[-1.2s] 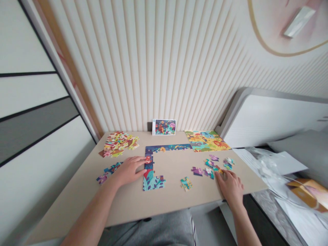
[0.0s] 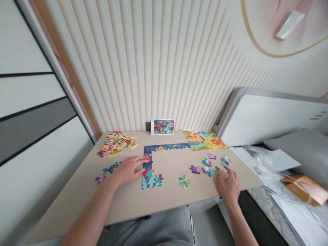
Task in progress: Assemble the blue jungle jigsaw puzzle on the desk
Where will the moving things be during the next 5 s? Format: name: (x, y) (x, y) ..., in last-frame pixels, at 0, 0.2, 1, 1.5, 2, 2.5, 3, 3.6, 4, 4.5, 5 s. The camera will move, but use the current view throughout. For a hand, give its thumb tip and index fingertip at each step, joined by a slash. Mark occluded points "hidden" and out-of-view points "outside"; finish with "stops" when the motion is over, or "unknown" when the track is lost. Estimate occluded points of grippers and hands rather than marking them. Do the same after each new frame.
yellow and teal corner puzzle piece: (184, 181) (184, 181) (184, 180) (183, 177) (186, 179) (186, 179) (186, 179) (186, 179) (189, 178) (193, 177) (190, 179)
teal and white puzzle piece: (225, 161) (225, 161) (225, 161) (225, 161) (225, 161) (225, 161) (225, 161) (225, 162) (186, 176) (182, 178) (183, 180)
left hand: (143, 169)/(148, 160) (143, 169)/(148, 161) (143, 169)/(148, 161) (143, 169)/(148, 161) (144, 166)/(147, 160) (183, 195)/(184, 188) (187, 198)/(193, 190) (187, 199)/(193, 190) (181, 191)/(184, 176) (181, 191)/(185, 186) (183, 194)/(186, 185)
right hand: (221, 171)/(224, 167) (217, 174)/(217, 169) (185, 184)/(186, 176) (187, 179)/(186, 175) (216, 179)/(213, 176) (218, 176)/(220, 169) (219, 175)/(221, 168) (226, 159)/(230, 156) (190, 181)/(187, 168) (197, 184)/(193, 175) (197, 184)/(190, 180)

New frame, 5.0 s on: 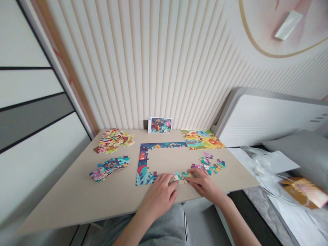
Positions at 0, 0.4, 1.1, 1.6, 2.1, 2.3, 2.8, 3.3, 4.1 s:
yellow and teal corner puzzle piece: (184, 177) (186, 176) (196, 179) stops
teal and white puzzle piece: (177, 178) (177, 177) (183, 179) (183, 179) (183, 179) (182, 179) (184, 178) (183, 178) (187, 177)
purple, white and teal puzzle piece: (207, 169) (207, 169) (209, 170) (177, 177) (177, 180) (175, 180) (174, 180) (176, 179) (179, 178)
left hand: (176, 191)/(180, 183) (176, 192)/(180, 184) (178, 193)/(185, 186) (171, 183)/(174, 173) (177, 188)/(178, 177) (176, 188)/(179, 181) (171, 187)/(178, 182) (173, 187)/(180, 181) (176, 190)/(181, 186)
right hand: (191, 183)/(184, 179) (191, 183)/(183, 180) (210, 176)/(209, 171) (180, 181)/(181, 172) (186, 185)/(182, 176) (186, 185)/(182, 179) (189, 183)/(184, 178) (189, 185)/(182, 180) (217, 176)/(216, 170)

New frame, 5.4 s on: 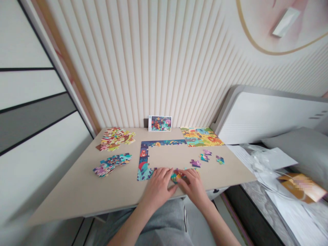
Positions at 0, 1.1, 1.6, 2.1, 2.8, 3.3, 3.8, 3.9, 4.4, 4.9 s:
orange, brown and teal puzzle piece: (177, 177) (177, 181) (171, 176) (167, 172) stops
teal and dark blue puzzle piece: (204, 158) (204, 158) (204, 158) (204, 158) (204, 158) (204, 158) (204, 158) (203, 159) (178, 170) (176, 171)
left hand: (175, 184)/(176, 170) (174, 196)/(174, 194) (147, 179)/(150, 169) (146, 179)/(150, 169) (146, 180)/(150, 170) (147, 180)/(149, 170) (147, 180)/(149, 170) (147, 180)/(149, 170) (148, 180)/(152, 171) (174, 185)/(176, 174)
right hand: (178, 180)/(178, 171) (182, 187)/(178, 178) (174, 181)/(170, 172) (173, 177)/(169, 168) (185, 176)/(181, 170) (207, 166)/(204, 163) (204, 162)/(204, 157) (204, 162)/(203, 157) (185, 174)/(181, 169) (181, 177)/(177, 167)

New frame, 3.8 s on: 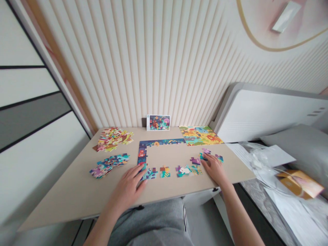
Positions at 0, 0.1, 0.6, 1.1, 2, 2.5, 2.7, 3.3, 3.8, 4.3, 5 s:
teal and dark blue puzzle piece: (203, 157) (202, 158) (177, 170) (174, 171) (169, 171) (168, 171) (169, 171) (167, 173) stops
dark purple puzzle piece: (195, 161) (195, 161) (195, 161) (195, 161) (195, 161) (195, 161) (195, 161) (195, 161) (193, 158) (188, 157) (170, 160)
left hand: (145, 181)/(148, 170) (145, 181)/(148, 170) (146, 180)/(151, 172) (172, 185)/(175, 174) (171, 186)/(174, 175) (171, 186)/(174, 176) (170, 185)/(174, 176) (172, 188)/(175, 181) (170, 189)/(172, 188) (168, 191)/(171, 189) (148, 179)/(152, 173)
right hand: (203, 161)/(203, 156) (203, 161)/(202, 156) (183, 174)/(180, 168) (179, 176)/(176, 167) (185, 173)/(179, 170) (185, 174)/(178, 172) (184, 175)/(178, 172) (199, 178)/(194, 170) (197, 160)/(195, 155) (189, 155)/(189, 155) (176, 163)/(173, 161)

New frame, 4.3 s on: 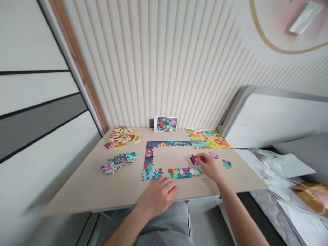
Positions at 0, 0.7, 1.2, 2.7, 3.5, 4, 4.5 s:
teal and white puzzle piece: (195, 172) (196, 171) (197, 171) (192, 170) hidden hidden (189, 171)
orange, brown and teal puzzle piece: (174, 174) (174, 174) (172, 173) (168, 173) (165, 173) stops
dark purple puzzle piece: (195, 160) (177, 162) (176, 160) (176, 160) (176, 160) (178, 162) (183, 157)
left hand: (174, 193)/(177, 191) (154, 179)/(158, 174) (155, 179)/(159, 173) (156, 180)/(160, 173) (150, 176)/(152, 168) (150, 176)/(152, 169) (150, 170)/(151, 166)
right hand: (196, 158)/(195, 158) (182, 165)/(180, 163) (177, 177)/(172, 172) (171, 178)/(164, 176) (179, 166)/(176, 161) (179, 164)/(178, 156) (183, 158)/(183, 156)

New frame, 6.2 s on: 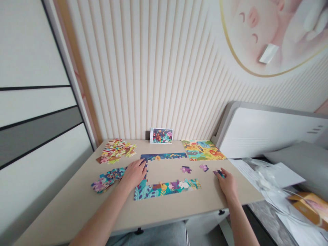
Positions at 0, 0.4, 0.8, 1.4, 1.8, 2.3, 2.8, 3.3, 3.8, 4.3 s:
dark purple puzzle piece: (186, 169) (186, 169) (182, 162) (182, 162) (182, 162) (182, 162) (182, 162) (180, 160) (191, 161) (188, 166)
green and blue puzzle piece: (219, 174) (194, 173) (189, 163) (193, 174) (192, 175) stops
right hand: (218, 172)/(221, 169) (198, 169)/(197, 168) (190, 157)/(190, 159) (195, 170)/(193, 169) (193, 171)/(192, 169) (192, 177)/(190, 177) (210, 170)/(209, 168) (181, 164)/(177, 160) (190, 160)/(192, 163) (190, 164)/(191, 165)

